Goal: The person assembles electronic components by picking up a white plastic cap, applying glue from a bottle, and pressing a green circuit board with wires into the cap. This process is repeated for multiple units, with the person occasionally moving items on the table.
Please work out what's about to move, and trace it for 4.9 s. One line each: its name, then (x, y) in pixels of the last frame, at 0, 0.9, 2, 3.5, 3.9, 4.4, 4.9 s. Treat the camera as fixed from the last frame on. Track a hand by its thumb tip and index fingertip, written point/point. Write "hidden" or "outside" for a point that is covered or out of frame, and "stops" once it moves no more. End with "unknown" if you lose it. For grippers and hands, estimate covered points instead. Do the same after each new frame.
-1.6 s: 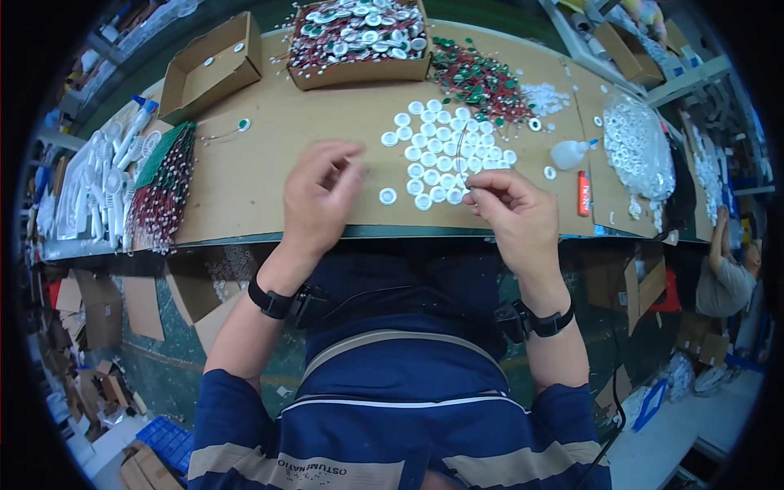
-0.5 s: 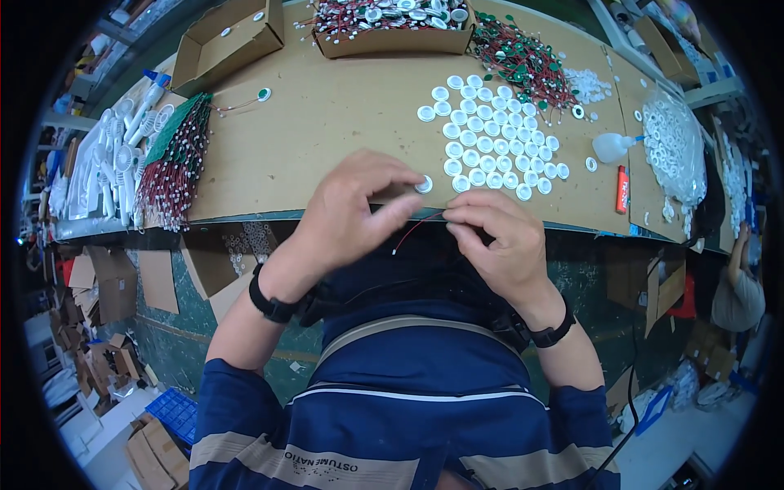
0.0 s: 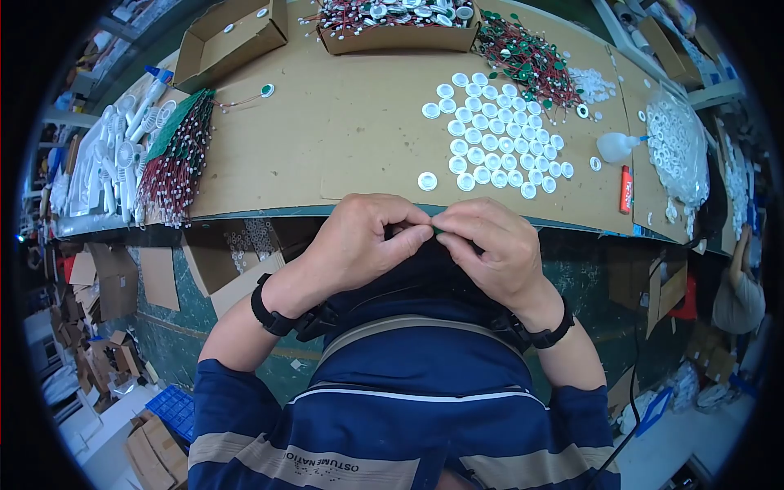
green circuit board with wires: (436, 229) (427, 181) (428, 181) (431, 184) (428, 183) stops
left hand: (423, 234)/(424, 226) (415, 192)/(416, 171) unknown
right hand: (443, 234)/(439, 221) (439, 188)/(437, 172) (439, 186)/(434, 177) (441, 178)/(437, 175) (444, 176)/(441, 174) (585, 191)/(598, 176) (603, 144)/(624, 134)

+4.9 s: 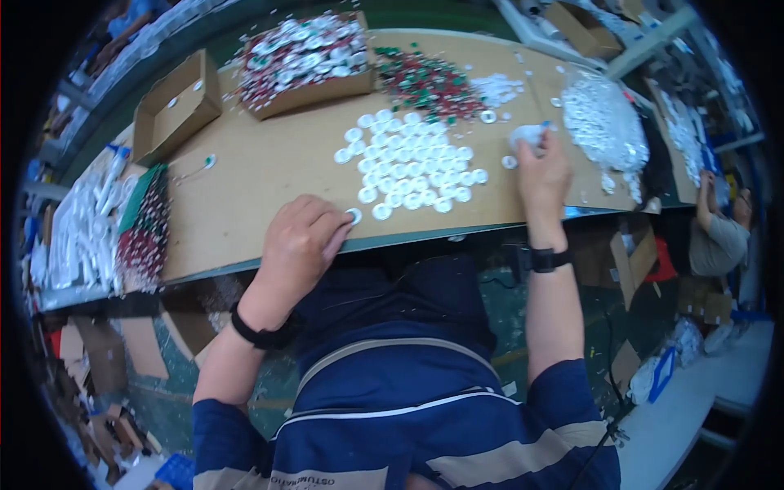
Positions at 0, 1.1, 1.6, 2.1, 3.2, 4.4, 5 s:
white round plastic cap: (353, 216) (350, 225) (349, 225) (349, 225) (350, 222) (312, 213) (226, 191)
green circuit board with wires: (350, 217) (348, 225) (347, 225) (347, 225) (348, 222) (309, 213) (224, 192)
glue bottle with blue nozzle: (527, 137) (421, 202) (414, 206) (411, 206) (414, 209) (546, 133) (508, 121)
left hand: (341, 227)/(342, 221) (341, 237)/(344, 229) (342, 238)/(345, 230) (342, 237)/(343, 230) (344, 234)/(343, 225) (304, 225)/(304, 218) (219, 200)/(218, 196)
right hand: (518, 142)/(538, 125) (415, 201)/(420, 184) (408, 203)/(414, 189) (405, 206)/(411, 190) (410, 204)/(414, 190) (546, 141)/(544, 123) (500, 127)/(513, 124)

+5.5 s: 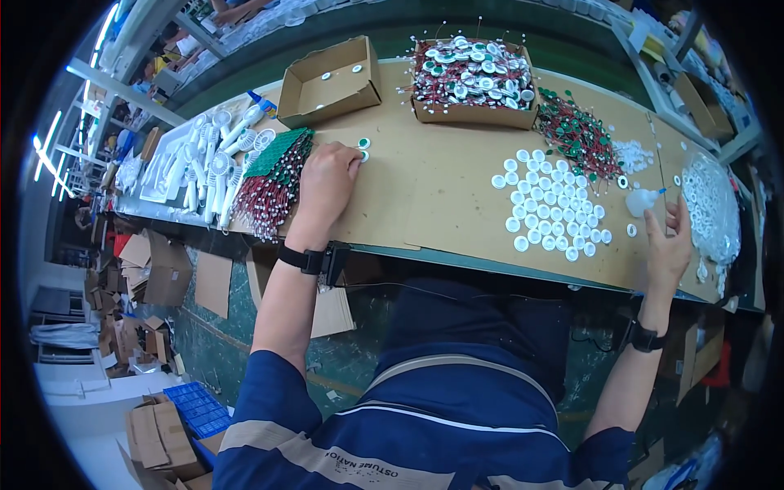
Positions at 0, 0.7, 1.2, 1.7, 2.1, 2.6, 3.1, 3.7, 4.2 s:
green circuit board with wires: hidden hidden hidden hidden hidden (604, 157) (527, 243) (494, 238) (573, 227)
left hand: (358, 161)/(357, 157) (353, 154)/(354, 149) (466, 225)/(471, 214) (494, 243)/(501, 230) (495, 244)/(502, 231) (492, 243)/(500, 228) (508, 259)/(519, 236) (491, 217)/(512, 219) (498, 247)/(502, 238)
right hand: (648, 213)/(675, 196) (625, 256)/(650, 226) (606, 202)/(608, 185) (590, 166)/(581, 155) (590, 168)/(582, 160) (613, 144)/(609, 140) (539, 223)/(535, 214) (506, 252)/(507, 238) (571, 233)/(574, 220)

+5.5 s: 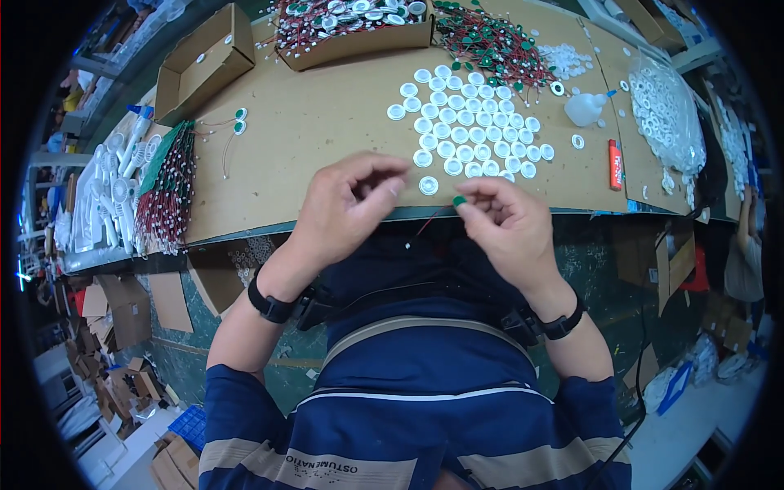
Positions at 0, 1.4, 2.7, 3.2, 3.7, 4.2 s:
green circuit board with wires: (459, 201) (443, 221) (424, 185) (423, 186) (423, 188) hidden
left hand: (395, 188)/(402, 169) (414, 194)/(433, 179) (409, 192)/(410, 177) (407, 187)/(406, 179) (411, 195)/(411, 182) (409, 197)/(415, 189)
right hand: (460, 207)/(456, 185) (451, 232)/(447, 214) (435, 190)/(431, 178) (436, 188)/(429, 178) (434, 192)/(431, 184) (433, 190)/(433, 184)

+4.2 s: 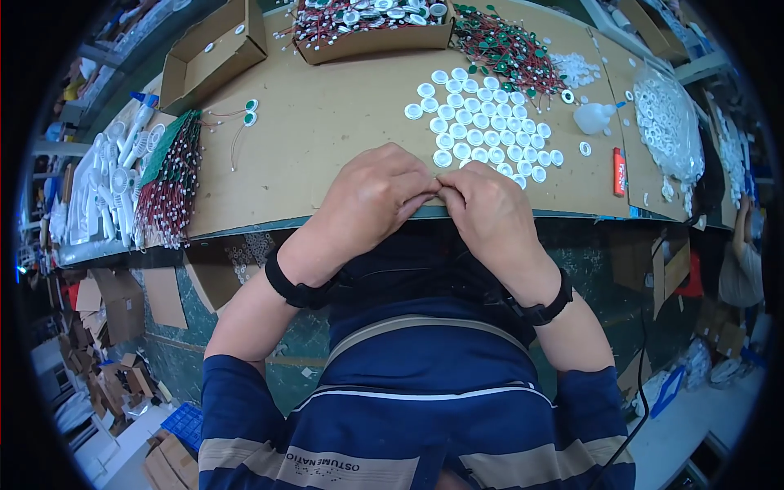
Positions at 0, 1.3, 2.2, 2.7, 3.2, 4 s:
glue bottle with blue nozzle: (593, 118) (594, 130) (515, 176) stops
right hand: (445, 190)/(445, 184) (583, 134)/(599, 108) (510, 172)/(511, 155) (506, 172)/(509, 156) stops

